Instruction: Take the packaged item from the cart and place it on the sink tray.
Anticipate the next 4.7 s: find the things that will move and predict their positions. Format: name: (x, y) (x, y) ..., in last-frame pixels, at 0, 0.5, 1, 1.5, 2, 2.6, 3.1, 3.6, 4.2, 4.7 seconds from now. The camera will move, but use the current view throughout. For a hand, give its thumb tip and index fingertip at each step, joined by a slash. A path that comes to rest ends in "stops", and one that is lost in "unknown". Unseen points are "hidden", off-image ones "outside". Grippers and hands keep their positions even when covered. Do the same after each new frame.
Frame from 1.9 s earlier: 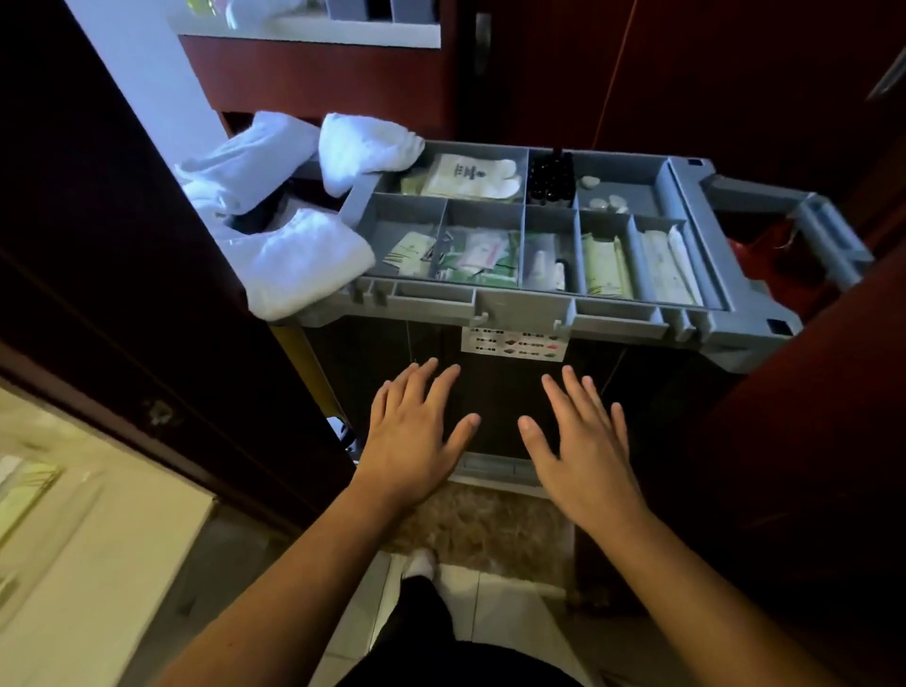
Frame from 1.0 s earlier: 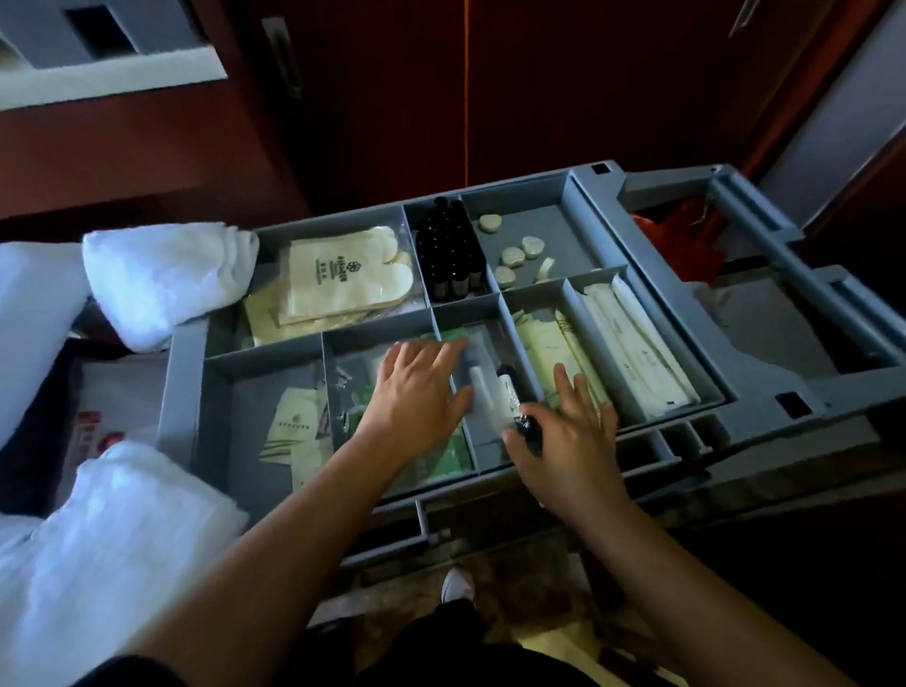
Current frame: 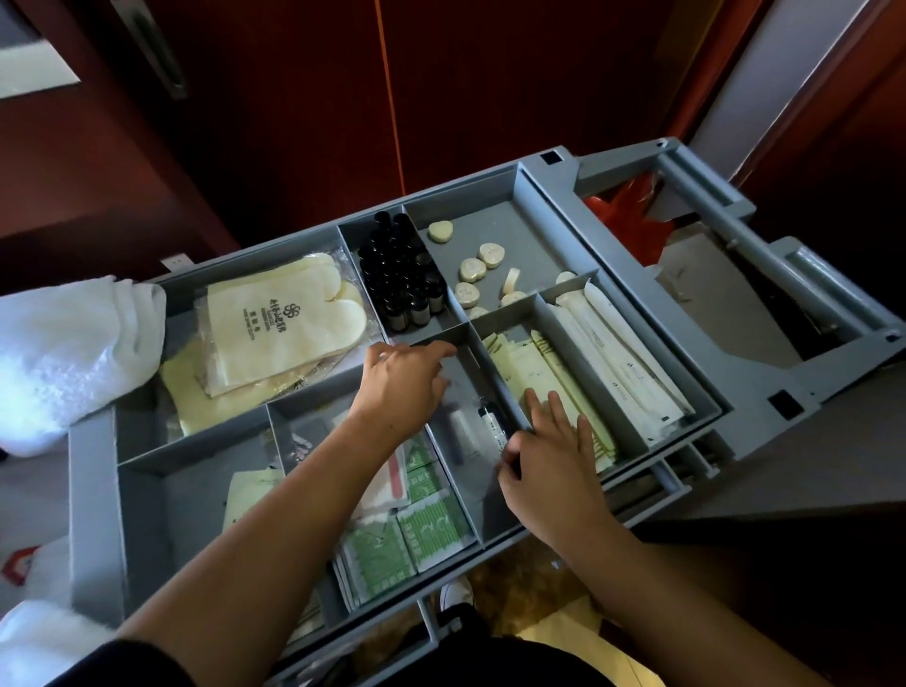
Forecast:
frosted razor kit packet: (466, 424) (491, 413) (552, 529) outside outside outside outside outside outside outside
left hand: (443, 369)/(451, 342) (421, 373)/(426, 344) (485, 548)/(474, 485) outside outside outside unknown
right hand: (501, 456)/(504, 463) (553, 408)/(552, 412) (598, 508)/(601, 467) outside/(704, 665) outside outside outside unknown

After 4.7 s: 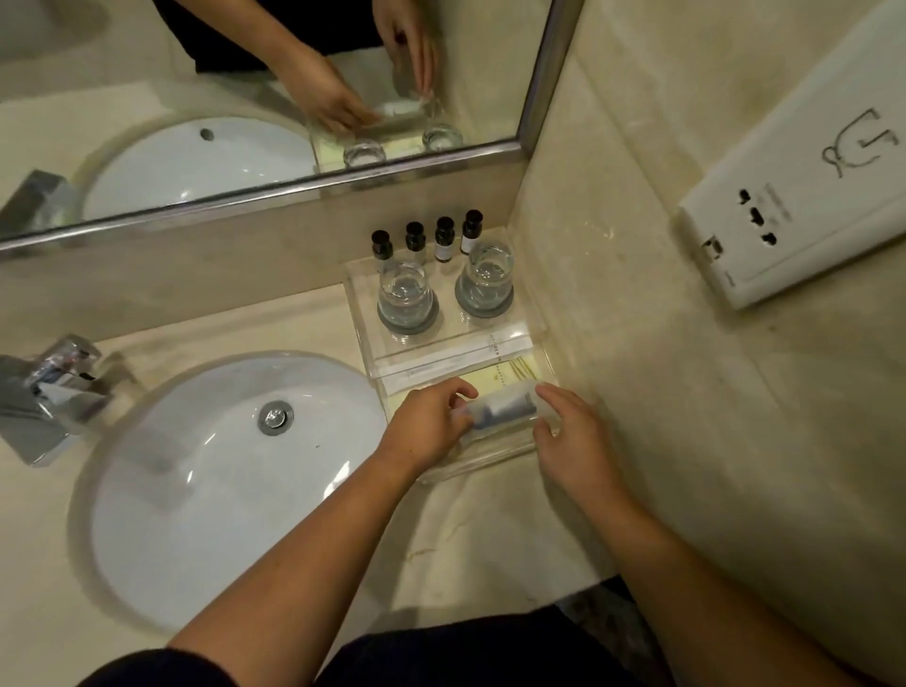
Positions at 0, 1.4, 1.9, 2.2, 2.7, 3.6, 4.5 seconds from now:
left hand: (470, 415)/(475, 397) (459, 416)/(469, 381) (497, 504)/(493, 444) (573, 608)/(576, 527) outside/(699, 675) outside outside
right hand: (538, 423)/(536, 389) (514, 437)/(533, 394) (551, 533)/(574, 466) (585, 651)/(616, 573) outside outside outside

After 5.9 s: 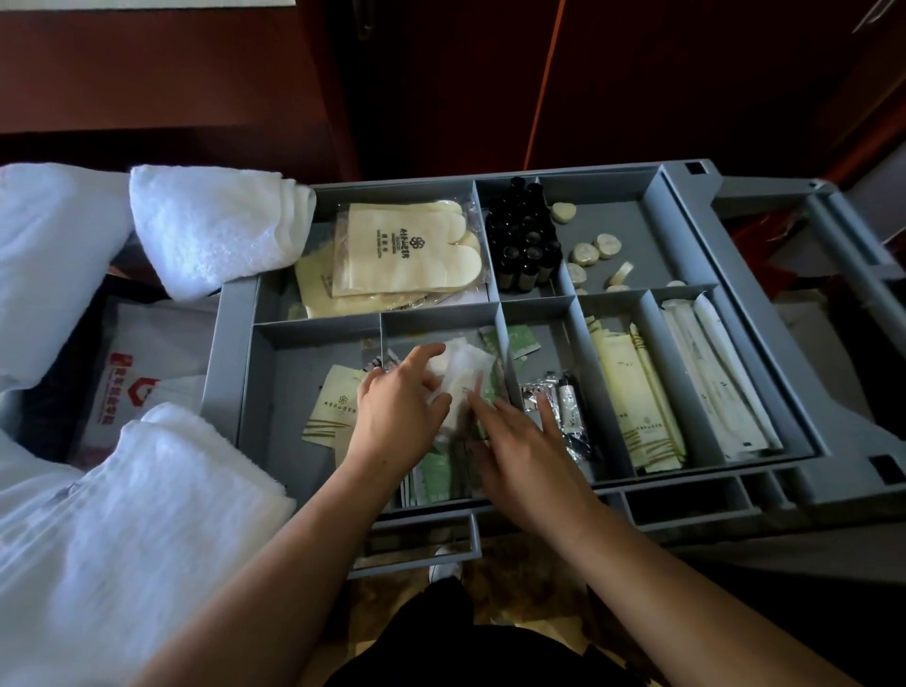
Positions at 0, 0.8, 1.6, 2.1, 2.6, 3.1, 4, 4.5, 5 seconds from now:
cotton swab packet with pink nail file: (462, 380) (579, 537) outside outside outside outside outside outside outside
left hand: (444, 393)/(442, 341) (568, 578)/(538, 499) outside outside outside outside outside outside outside
right hand: (478, 443)/(473, 395) (597, 564)/(626, 474) outside outside outside outside outside outside outside

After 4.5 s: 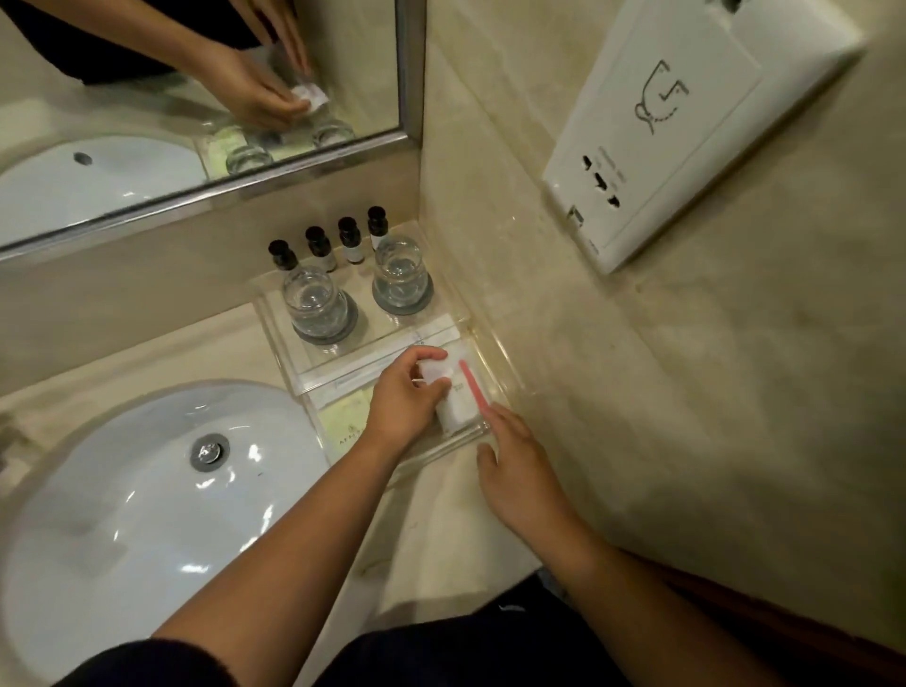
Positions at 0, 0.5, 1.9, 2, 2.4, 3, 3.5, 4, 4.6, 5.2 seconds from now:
left hand: (448, 380)/(448, 358) (454, 383)/(450, 355) (422, 452)/(408, 407) (421, 477)/(405, 423) (462, 592)/(451, 513) outside/(592, 630) outside outside outside outside
right hand: (483, 443)/(484, 404) (468, 449)/(474, 407) (464, 475)/(477, 417) (464, 497)/(482, 434) (498, 601)/(529, 524) outside/(672, 683) outside outside outside outside

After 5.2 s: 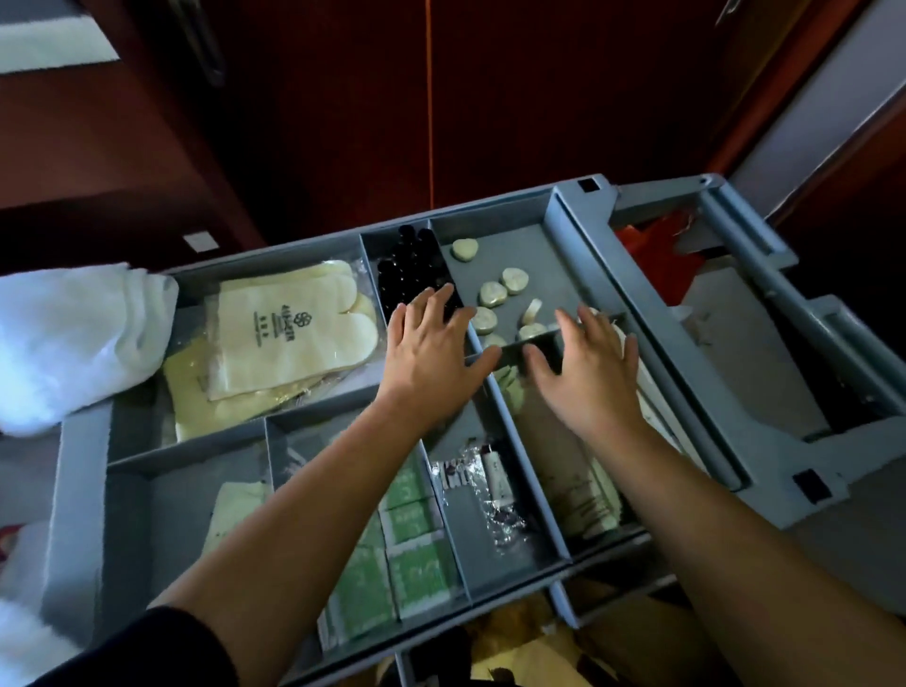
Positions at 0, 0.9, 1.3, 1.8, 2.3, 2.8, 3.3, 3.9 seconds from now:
small heart-shaped soap: (483, 319) (494, 305) (499, 298) (503, 402) outside outside outside hidden
small heart-shaped soap: (531, 310) (532, 307) (547, 289) (574, 407) outside outside outside hidden
left hand: (497, 345)/(470, 307) (491, 322)/(474, 304) (514, 306)/(492, 284) (516, 417)/(504, 384) outside/(565, 675) outside outside unknown
right hand: (532, 346)/(563, 314) (529, 315)/(538, 310) (535, 300)/(548, 278) (550, 429)/(573, 389) outside/(608, 658) outside outside unknown

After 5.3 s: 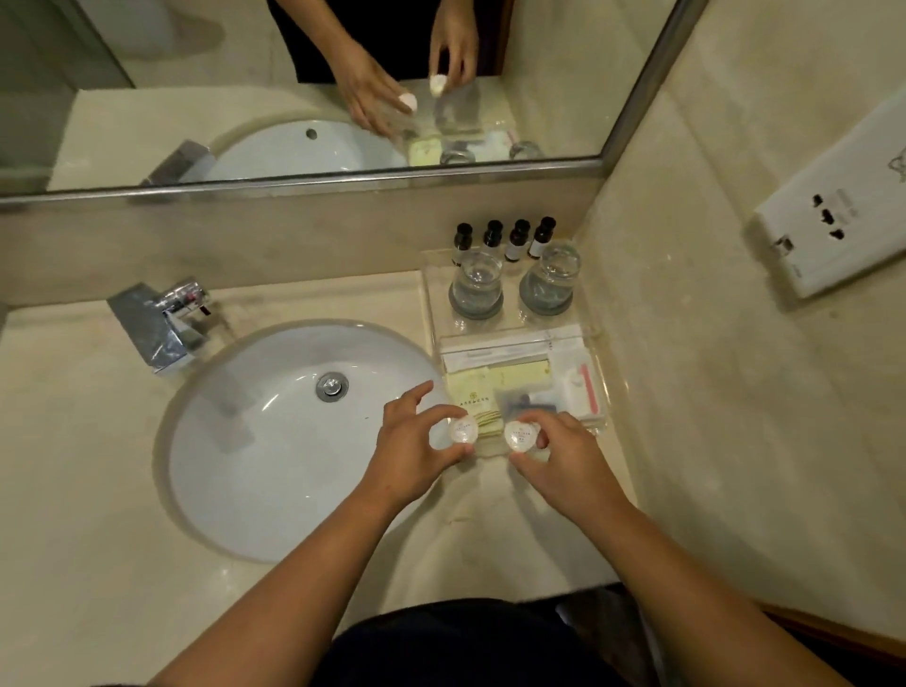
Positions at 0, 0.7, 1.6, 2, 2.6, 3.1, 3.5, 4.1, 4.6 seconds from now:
small heart-shaped soap: (463, 431) (466, 417) (466, 416) (466, 408) (466, 408) (466, 408) (466, 408) hidden hidden
small heart-shaped soap: (521, 435) (494, 398) (492, 396) (488, 332) stops
left hand: (472, 447)/(465, 413) (471, 442)/(471, 409) (470, 434)/(463, 406) (473, 447)/(451, 399) (471, 425)/(452, 383) (468, 402)/(432, 364) (464, 388)/(426, 343) (471, 396)/(490, 357) (460, 393)/(480, 353)
right hand: (513, 457)/(516, 420) (491, 440)/(488, 409) (494, 420)/(493, 394) (571, 446)/(598, 414) (561, 427)/(589, 384) (547, 399)/(575, 359) (538, 380)/(564, 344) (533, 382)/(554, 347) (520, 380)/(535, 347)

